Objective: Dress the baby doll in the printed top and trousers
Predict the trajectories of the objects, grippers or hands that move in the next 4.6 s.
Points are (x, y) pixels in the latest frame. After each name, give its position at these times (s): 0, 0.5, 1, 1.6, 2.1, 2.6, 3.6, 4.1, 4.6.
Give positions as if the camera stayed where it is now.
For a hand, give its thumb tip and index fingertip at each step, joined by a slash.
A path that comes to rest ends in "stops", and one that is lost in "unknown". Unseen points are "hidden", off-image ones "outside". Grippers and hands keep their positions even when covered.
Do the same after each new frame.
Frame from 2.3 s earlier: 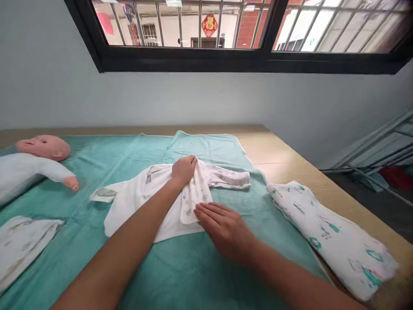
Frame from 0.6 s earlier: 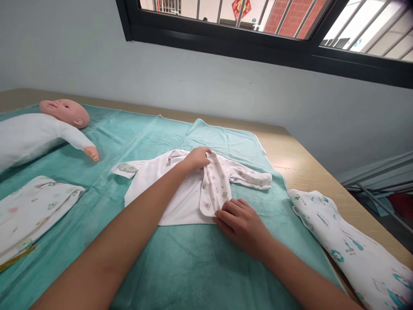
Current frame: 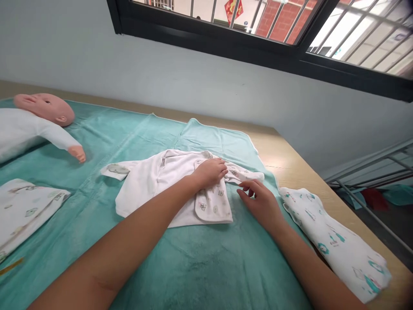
white baby top with pale print: (182, 183) (182, 183) (184, 183) (183, 189) (184, 190) (193, 192) (196, 189) stops
left hand: (228, 170)/(227, 173) (241, 183)/(239, 176) (232, 173)/(226, 161) (139, 164)/(137, 167) (157, 187)/(156, 188) (172, 213)/(187, 216) (183, 214)/(181, 187) (183, 213)/(196, 207) (188, 223)/(198, 217)
right hand: (241, 190)/(241, 185) (255, 173)/(255, 172) (267, 168)/(264, 162) (235, 169)/(233, 162) (170, 155)/(168, 155) (160, 163)/(166, 169) (193, 170)/(199, 173) (184, 157)/(187, 161) (193, 156)/(195, 157)

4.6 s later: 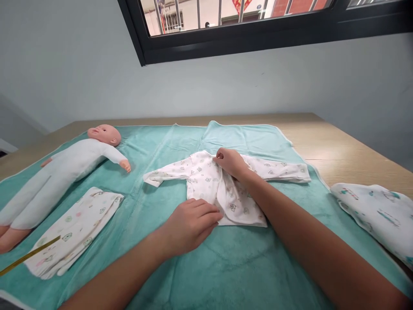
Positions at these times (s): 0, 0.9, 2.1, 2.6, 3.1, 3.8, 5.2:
left hand: (216, 224)/(225, 219) (188, 209)/(200, 215) (221, 227)/(229, 208) (212, 213)/(218, 210) (222, 233)/(229, 219) (154, 171)/(145, 168) (151, 168)/(140, 163)
right hand: (216, 159)/(218, 160) (216, 155)/(214, 154) (213, 166)/(213, 160) (238, 219)/(228, 209) (245, 225)/(237, 226) (231, 201)/(222, 191) (212, 214)/(206, 192)

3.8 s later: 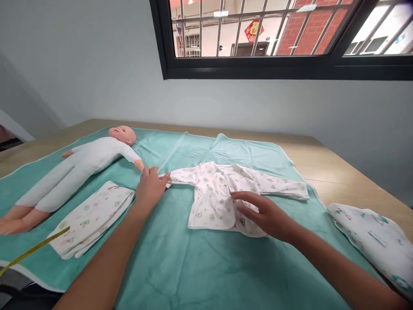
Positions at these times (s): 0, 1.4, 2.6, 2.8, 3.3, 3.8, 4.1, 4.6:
white baby top with pale print: (225, 196) (226, 196) (232, 200) (229, 199) stops
left hand: (167, 173)/(158, 169) (165, 171)/(155, 164) (241, 205)/(241, 192) (228, 182)/(225, 173) (219, 179)/(215, 168) (212, 173)/(212, 168) (227, 181)/(222, 179) (218, 189)/(220, 183)
right hand: (238, 207)/(229, 198) (219, 218)/(213, 198) (276, 176)/(277, 174) (279, 181)/(289, 185) (294, 193)/(298, 193) (225, 196)/(222, 186) (244, 186)/(237, 176) (238, 193)/(232, 184)

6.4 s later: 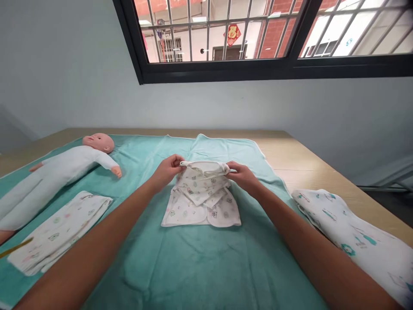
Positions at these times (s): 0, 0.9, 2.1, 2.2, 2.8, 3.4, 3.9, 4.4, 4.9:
white baby top with pale print: (202, 195) (200, 208) (206, 206) (205, 201) (90, 209) (82, 217) (82, 212) stops
left hand: (189, 164)/(186, 163) (206, 199)/(210, 184) (171, 198)/(167, 194) (166, 190)/(165, 186) outside (28, 229)/(33, 213) (69, 268)/(76, 241) (214, 261)/(226, 232) (254, 267)/(264, 239)
right hand: (226, 175)/(220, 171) (209, 202)/(198, 195) (214, 203)/(218, 195) (213, 199)/(217, 195) (88, 180)/(96, 181) (55, 200)/(49, 195) (107, 195)/(112, 178) (275, 225)/(273, 202) (241, 156)/(242, 150)

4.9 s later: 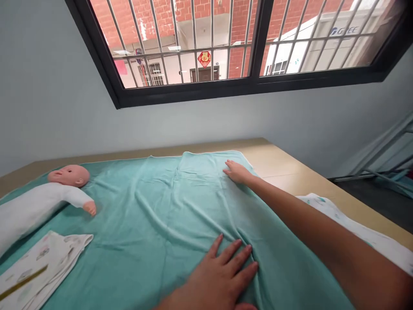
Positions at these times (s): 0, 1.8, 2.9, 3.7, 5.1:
white baby top with teal print: (355, 226) (355, 226) (365, 248) (315, 245) (183, 210)
left hand: outside/(259, 266) outside/(342, 280) unknown
right hand: (225, 170)/(225, 164) (235, 173)/(236, 168) outside (334, 304)/(307, 278) (145, 218)/(148, 220)

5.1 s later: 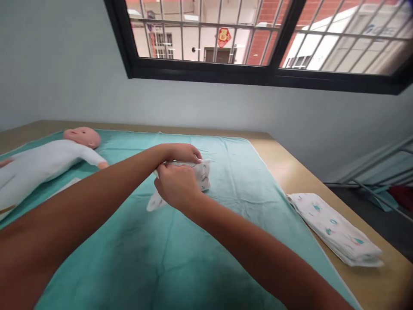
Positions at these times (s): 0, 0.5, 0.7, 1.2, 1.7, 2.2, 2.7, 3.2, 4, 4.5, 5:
white baby top with teal print: (190, 178) (177, 181) (177, 182) (177, 207) (184, 209) (189, 187) (195, 177) (196, 174) stops
left hand: (200, 166)/(199, 164) (159, 178)/(153, 177) (153, 178)/(151, 178) (139, 261)/(144, 262) (159, 175)/(155, 177) (171, 153)/(167, 154) (190, 153)/(189, 149) (191, 168)/(197, 164) (195, 173)/(194, 174) (190, 165)/(190, 167) (137, 151)/(138, 153)
right hand: (160, 178)/(161, 180) (190, 164)/(195, 161) (189, 165)/(192, 165) (226, 234)/(219, 236) (191, 171)/(194, 174) (199, 157)/(202, 158) (200, 155)/(199, 156) (202, 154)/(201, 157) (194, 168)/(189, 164) (200, 157)/(196, 156) (233, 150)/(233, 154)

